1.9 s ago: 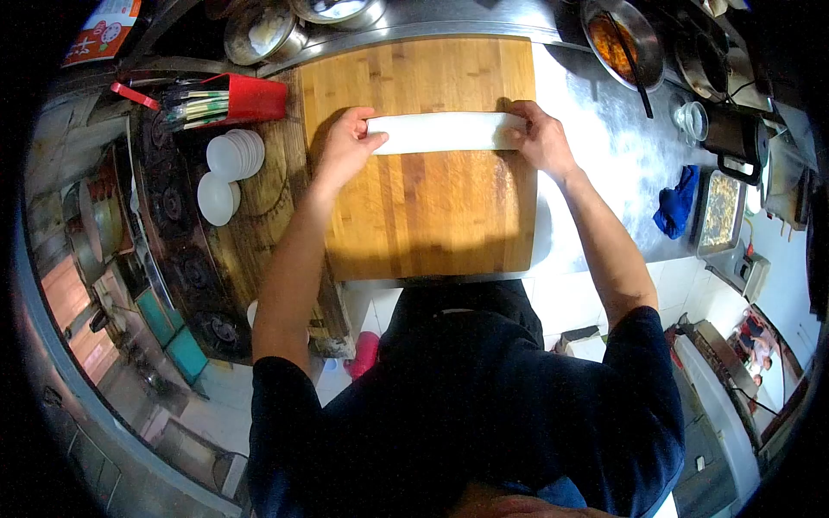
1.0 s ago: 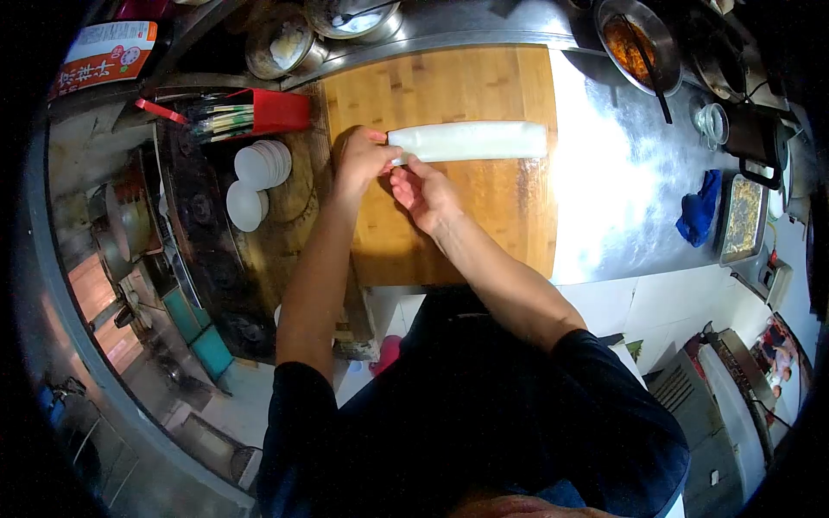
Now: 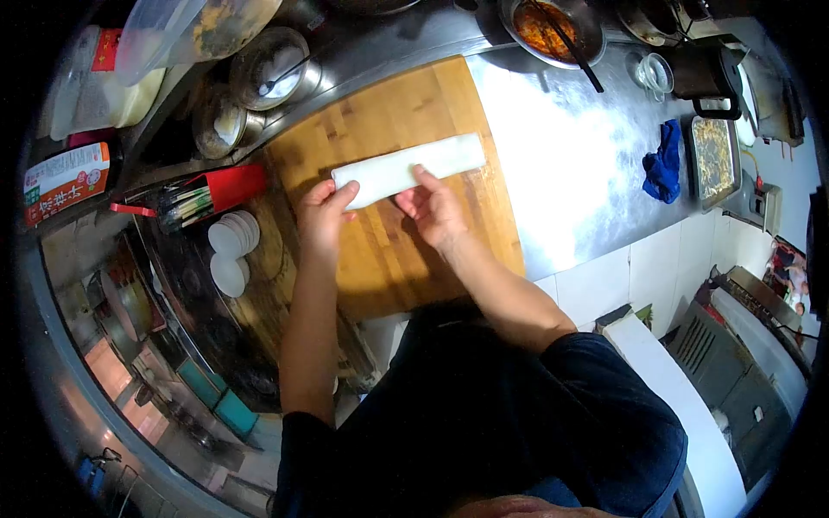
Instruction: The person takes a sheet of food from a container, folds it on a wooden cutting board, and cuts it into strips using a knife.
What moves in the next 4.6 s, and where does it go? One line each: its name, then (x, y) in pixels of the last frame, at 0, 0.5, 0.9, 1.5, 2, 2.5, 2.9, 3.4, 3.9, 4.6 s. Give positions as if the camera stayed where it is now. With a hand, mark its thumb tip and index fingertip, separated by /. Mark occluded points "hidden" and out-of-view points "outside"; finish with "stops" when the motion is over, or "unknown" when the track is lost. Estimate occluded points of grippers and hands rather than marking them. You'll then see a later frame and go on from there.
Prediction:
folded white food sheet: (408, 168) (402, 204) (401, 228) (402, 227) (399, 231) (408, 227) (419, 226) (417, 234) (417, 234) (403, 233)
left hand: (353, 183)/(352, 180) (342, 245)/(345, 233) (348, 262)/(350, 258) (352, 259)/(349, 260) (365, 264)/(361, 255) (394, 256)/(393, 244) (420, 234)/(423, 220) (459, 312)/(448, 312) (473, 328)/(459, 338) (450, 227)/(451, 216)
right hand: (417, 166)/(413, 172) (465, 165)/(463, 157) (458, 194)/(461, 187) (467, 185)/(468, 177) (458, 211)/(449, 203) (481, 264)/(472, 246) (577, 271)/(578, 259) (659, 189)/(663, 174) outside (557, 279)/(561, 258)

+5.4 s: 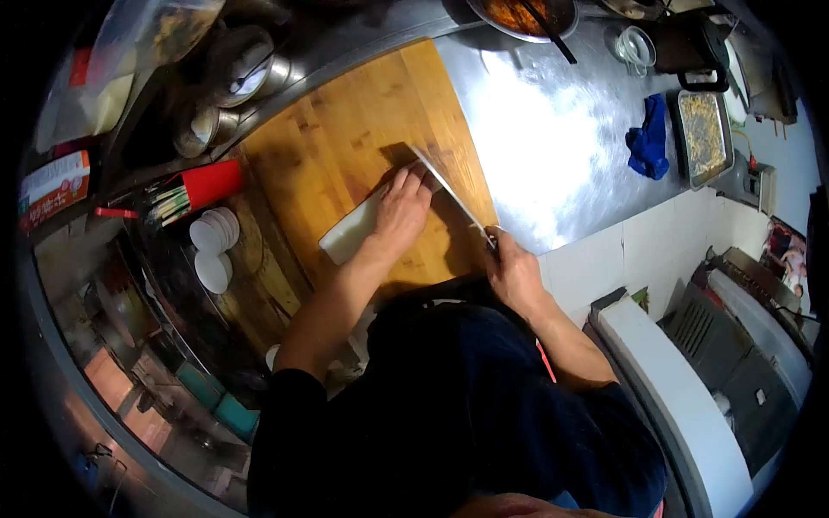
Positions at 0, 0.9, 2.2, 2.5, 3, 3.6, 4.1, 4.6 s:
folded white food sheet: (368, 218) (375, 213) (374, 209) (368, 207) (367, 211) (375, 208) (422, 188) (422, 188)
steel cleaver: (451, 194) (453, 199) (449, 198) (446, 197) (436, 160) (441, 195) (472, 202) (457, 206)
thin white food strip: hidden hidden hidden hidden (418, 140) (415, 138) (419, 138) (433, 118)
left hand: (420, 200)/(422, 187) (425, 197)/(423, 189) (427, 193)/(425, 187) (428, 194)/(423, 188) (428, 195)/(426, 183) (426, 194)/(425, 181) (410, 141)/(406, 134) (411, 165)/(410, 157)
right hand: (486, 252)/(491, 230) (489, 258)/(495, 236) (490, 251)/(493, 241) (486, 253)/(489, 238) (470, 216)/(475, 200) (484, 255)/(489, 239) (503, 261)/(512, 244) (493, 259)/(500, 243)

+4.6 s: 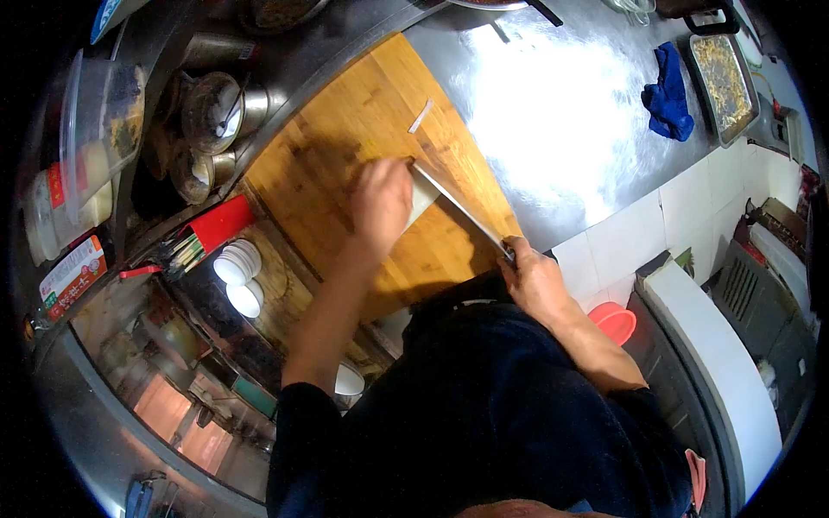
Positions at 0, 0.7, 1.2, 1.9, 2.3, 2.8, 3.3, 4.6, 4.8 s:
folded white food sheet: (417, 201) (361, 236) (360, 235) (354, 233) (352, 237) (357, 237) (356, 239) (349, 237) (348, 236)
steel cleaver: (460, 207) (448, 200) (446, 200) (434, 187) (428, 162) (445, 177) (440, 199) (398, 168) (415, 154)
left hand: (403, 174)/(401, 166) (423, 199)/(423, 188) (423, 199)/(423, 187) (425, 202)/(421, 198) (423, 202)/(422, 187) (421, 202)/(421, 185) (421, 203)/(420, 180) (423, 204)/(418, 203) (420, 201)/(417, 191)
right hand: (505, 259)/(511, 241) (496, 256)/(500, 240) (498, 254)/(503, 241) (490, 241)/(490, 223) (475, 221)/(476, 199) (492, 236)/(495, 212) (492, 253)/(492, 234) (460, 216)/(457, 193) (464, 212)/(466, 188)

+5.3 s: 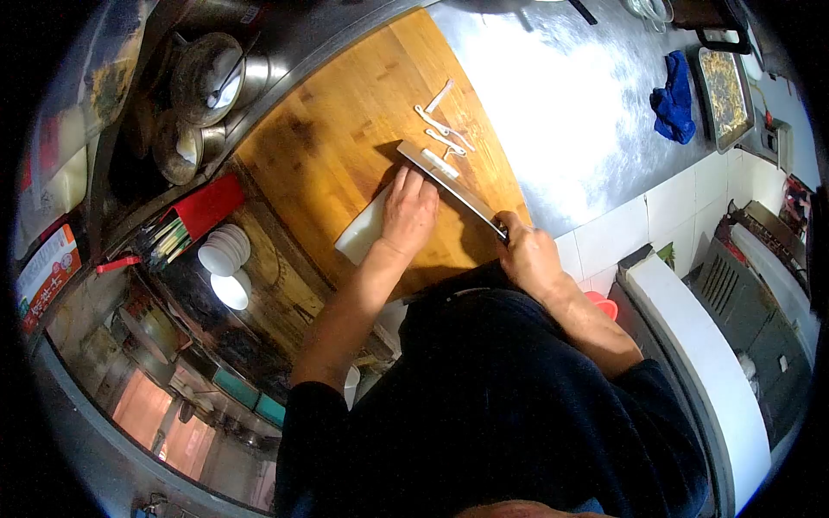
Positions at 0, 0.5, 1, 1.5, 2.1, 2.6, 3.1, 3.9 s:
steel cleaver: (449, 184) (449, 185) (423, 160) (437, 175) (444, 186) (444, 183) (439, 139) (443, 189)
right hand: (502, 240)/(502, 220) (505, 240)/(503, 222) (481, 220)/(482, 198) (493, 232)/(492, 208) (500, 243)/(500, 224) (498, 239)/(498, 223) (482, 209)/(487, 187) (499, 246)/(498, 228)

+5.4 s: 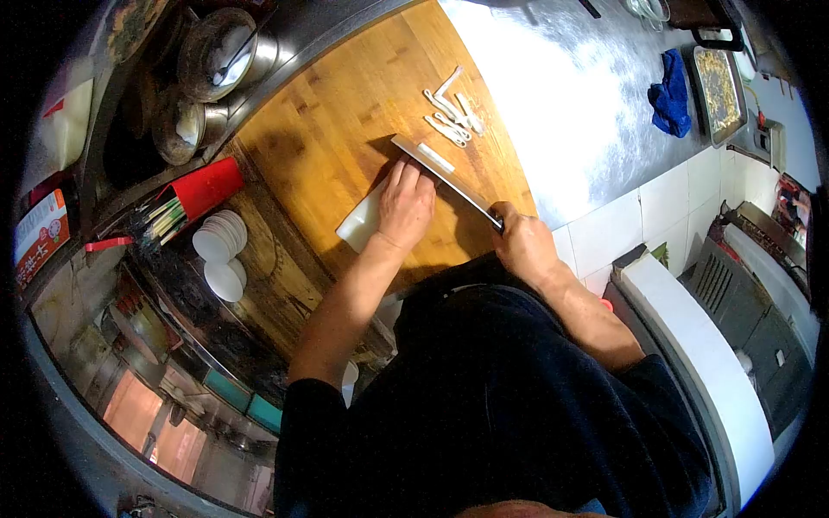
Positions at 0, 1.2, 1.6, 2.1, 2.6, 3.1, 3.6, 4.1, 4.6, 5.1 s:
steel cleaver: (446, 176) (435, 136) (442, 179) (442, 180) (442, 180) (418, 159) (430, 174) (439, 182) (435, 178) (434, 143)
left hand: (430, 186)/(424, 185) (427, 187)/(428, 168) (427, 189)/(422, 186) (426, 188)/(423, 178) (428, 187)/(423, 184) (424, 191)/(420, 189) (422, 192)/(419, 180) (420, 190)/(417, 183) (420, 190)/(418, 187) (423, 188)/(421, 174)
right hand: (499, 233)/(499, 215) (483, 199)/(486, 173) (495, 234)/(495, 217) (493, 236)/(494, 217) (497, 236)/(495, 218) (471, 218)/(473, 199) (485, 229)/(484, 210) (492, 239)/(492, 221) (486, 236)/(487, 219) (486, 207)/(481, 178)

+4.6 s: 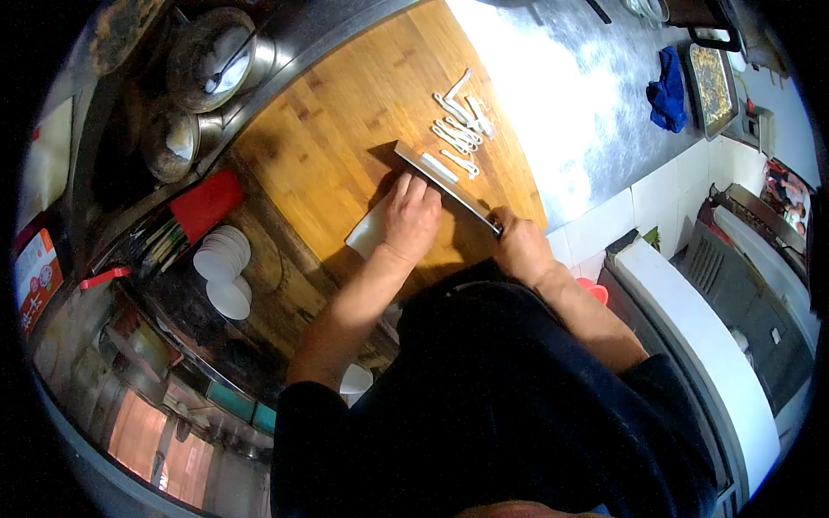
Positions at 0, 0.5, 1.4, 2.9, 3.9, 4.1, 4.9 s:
steel cleaver: (446, 183) (446, 148) (448, 192) (444, 192) (412, 171) (411, 166) (439, 196)
left hand: (433, 197)/(430, 193) (436, 194)/(434, 180) (431, 202)/(431, 184) (429, 200)/(423, 203) (426, 204)/(421, 208) (428, 201)/(424, 200) (422, 206)/(422, 194)
right hand: (499, 239)/(499, 222) (500, 211)/(494, 182) (504, 243)/(499, 221) (501, 248)/(497, 228) (474, 229)/(474, 206) (473, 217)/(471, 194) (496, 251)/(492, 228)

